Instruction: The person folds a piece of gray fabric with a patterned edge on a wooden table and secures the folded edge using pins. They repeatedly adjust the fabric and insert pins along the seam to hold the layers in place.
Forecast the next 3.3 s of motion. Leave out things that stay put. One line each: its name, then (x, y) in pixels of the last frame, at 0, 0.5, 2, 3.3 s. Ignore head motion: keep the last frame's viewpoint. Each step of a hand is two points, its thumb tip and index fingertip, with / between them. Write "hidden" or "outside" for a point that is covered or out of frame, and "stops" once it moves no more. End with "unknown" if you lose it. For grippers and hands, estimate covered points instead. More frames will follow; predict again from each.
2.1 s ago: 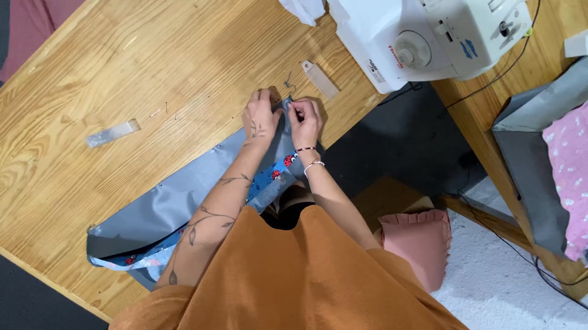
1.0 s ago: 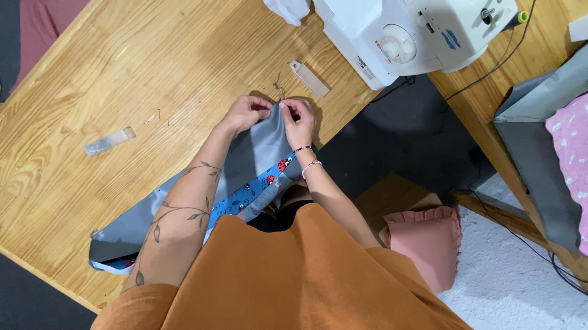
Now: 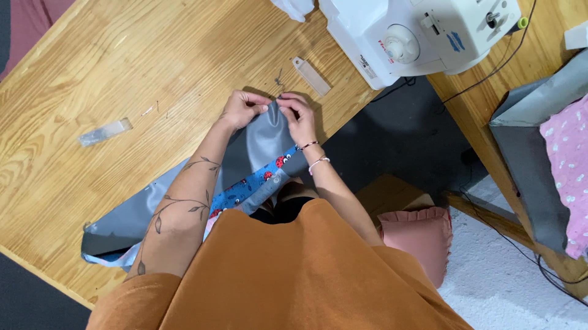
gray fabric with blue patterned edge: (230, 172) (168, 214) (194, 296) outside
left hand: (270, 107)/(272, 100) (224, 177)/(227, 171) (206, 310)/(184, 314) outside
right hand: (281, 105)/(277, 100) (243, 123)/(236, 120) outside outside

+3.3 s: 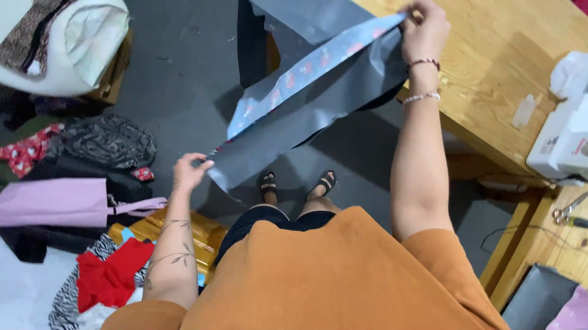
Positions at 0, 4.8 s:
gray fabric with blue patterned edge: (312, 92) (420, 63)
left hand: (212, 162)/(207, 157) outside
right hand: (406, 21)/(401, 12) (545, 123)/(538, 128)

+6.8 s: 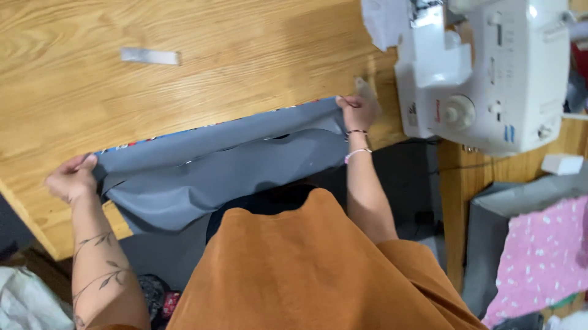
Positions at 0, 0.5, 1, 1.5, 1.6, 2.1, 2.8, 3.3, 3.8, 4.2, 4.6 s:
gray fabric with blue patterned edge: (221, 165) (214, 164) (201, 170) (200, 168) (198, 170) (183, 180) (171, 189) (168, 189) (178, 187) stops
sewing pin: hidden hidden hidden (191, 99) (197, 99) (107, 151) (89, 162) (87, 163) (84, 162) stops
left hand: (94, 156)/(84, 156) (82, 156)/(74, 156) (94, 162)/(91, 162) (96, 162)/(95, 162) (92, 163)/(93, 163) (73, 163)/(76, 163) (61, 166)/(66, 165) (60, 167)/(65, 165) (76, 164)/(80, 162) (71, 162)/(70, 161) (73, 160)/(74, 159)
right hand: (337, 98)/(342, 101) (238, 76)/(239, 71) (215, 77)/(221, 76) (189, 97)/(191, 95) (197, 98)/(200, 96) (106, 153)/(107, 147) (94, 163)/(91, 158) (88, 163)/(88, 159) stops

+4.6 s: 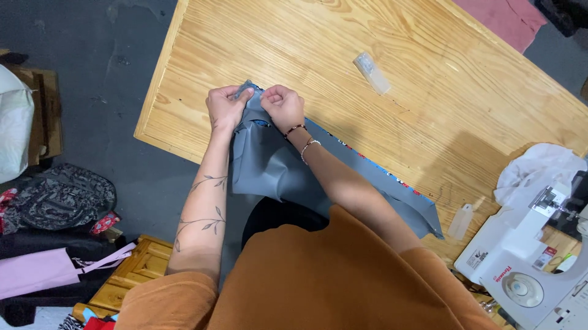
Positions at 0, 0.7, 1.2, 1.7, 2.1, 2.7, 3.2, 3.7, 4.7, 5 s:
gray fabric with blue patterned edge: (301, 174) (300, 174) (300, 172) (299, 171) (308, 164) (323, 175) (327, 177) (321, 185) (296, 166) (326, 175)
translucent plastic case lid: (461, 221) (461, 221) (461, 221) (461, 221) (461, 221) (461, 221) (461, 221) (461, 221) (485, 222) (475, 219)
left hand: (249, 89)/(247, 87) (250, 94)/(251, 87) (244, 88)/(245, 86) (245, 87)/(246, 84) (243, 87)/(243, 79) (255, 85)/(244, 71) (253, 91)/(247, 85) (227, 91)/(218, 95) (233, 81)/(224, 80) (236, 84)/(233, 79)
right hand: (261, 100)/(263, 97) (258, 96)/(258, 94) (259, 96)/(259, 93) (254, 92)/(275, 88) (304, 125)/(308, 116) (442, 190)/(451, 190) (434, 211)/(436, 206) (430, 222)/(432, 214) (469, 204)/(480, 230) (425, 203)/(435, 200)

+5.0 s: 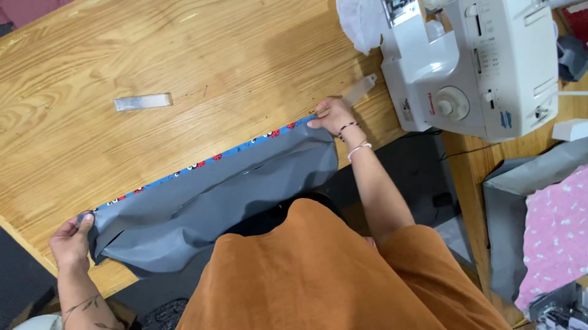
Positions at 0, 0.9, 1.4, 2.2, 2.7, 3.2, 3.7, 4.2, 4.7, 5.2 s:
gray fabric with blue patterned edge: (216, 194) (221, 195) (222, 197) (232, 188) (209, 198) (200, 195) (204, 190) (212, 190) stops
sewing pin: hidden hidden hidden hidden hidden (204, 78) (302, 111) (320, 99) (312, 119) (310, 120)
left hand: (91, 214)/(86, 212) (88, 207)/(83, 215) (77, 193)/(70, 206) (288, 127)/(304, 127) (296, 130)/(304, 129) (282, 122)/(297, 118) (289, 128)/(301, 128) (290, 129)/(305, 127) (296, 131)/(303, 129) (298, 129)/(297, 118)
right hand: (308, 126)/(316, 113) (309, 115)/(314, 115) (308, 116)/(316, 116) (311, 114)/(315, 110) (270, 97)/(266, 90) (214, 81)/(212, 82) (308, 105)/(307, 107) (321, 96)/(320, 96) (316, 123)/(313, 120) (314, 123)/(314, 123)

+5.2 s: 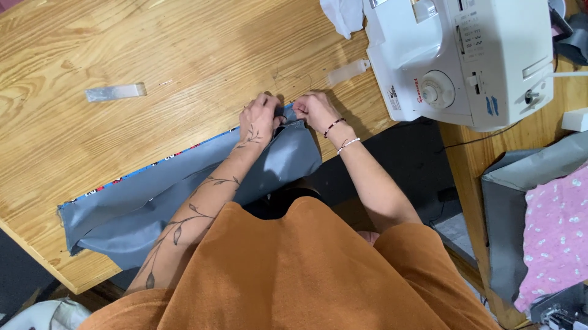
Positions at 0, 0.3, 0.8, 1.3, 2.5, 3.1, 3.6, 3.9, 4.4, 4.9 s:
gray fabric with blue patterned edge: (191, 182) (193, 180) (194, 180) (195, 181) (189, 194) (190, 193) (183, 198) stops
sewing pin: hidden hidden hidden hidden hidden hidden hidden (181, 81) (237, 87) (219, 135)
left hand: (280, 120)/(278, 108) (284, 117)/(283, 112) (281, 117)/(283, 114) (285, 117)/(289, 114) (213, 142)/(214, 139) (199, 147)/(199, 142) (188, 150)/(193, 148) (189, 150)/(195, 151) (192, 151)/(195, 149) (195, 149)/(198, 148)
right hand: (298, 113)/(297, 114) (300, 115)/(297, 114) (295, 113)/(296, 111) (290, 116)/(292, 113) (284, 112)/(284, 105) (287, 109)/(288, 103) (172, 86)/(165, 75) (199, 77)/(181, 77) (240, 85)/(239, 84) (223, 139)/(220, 135)

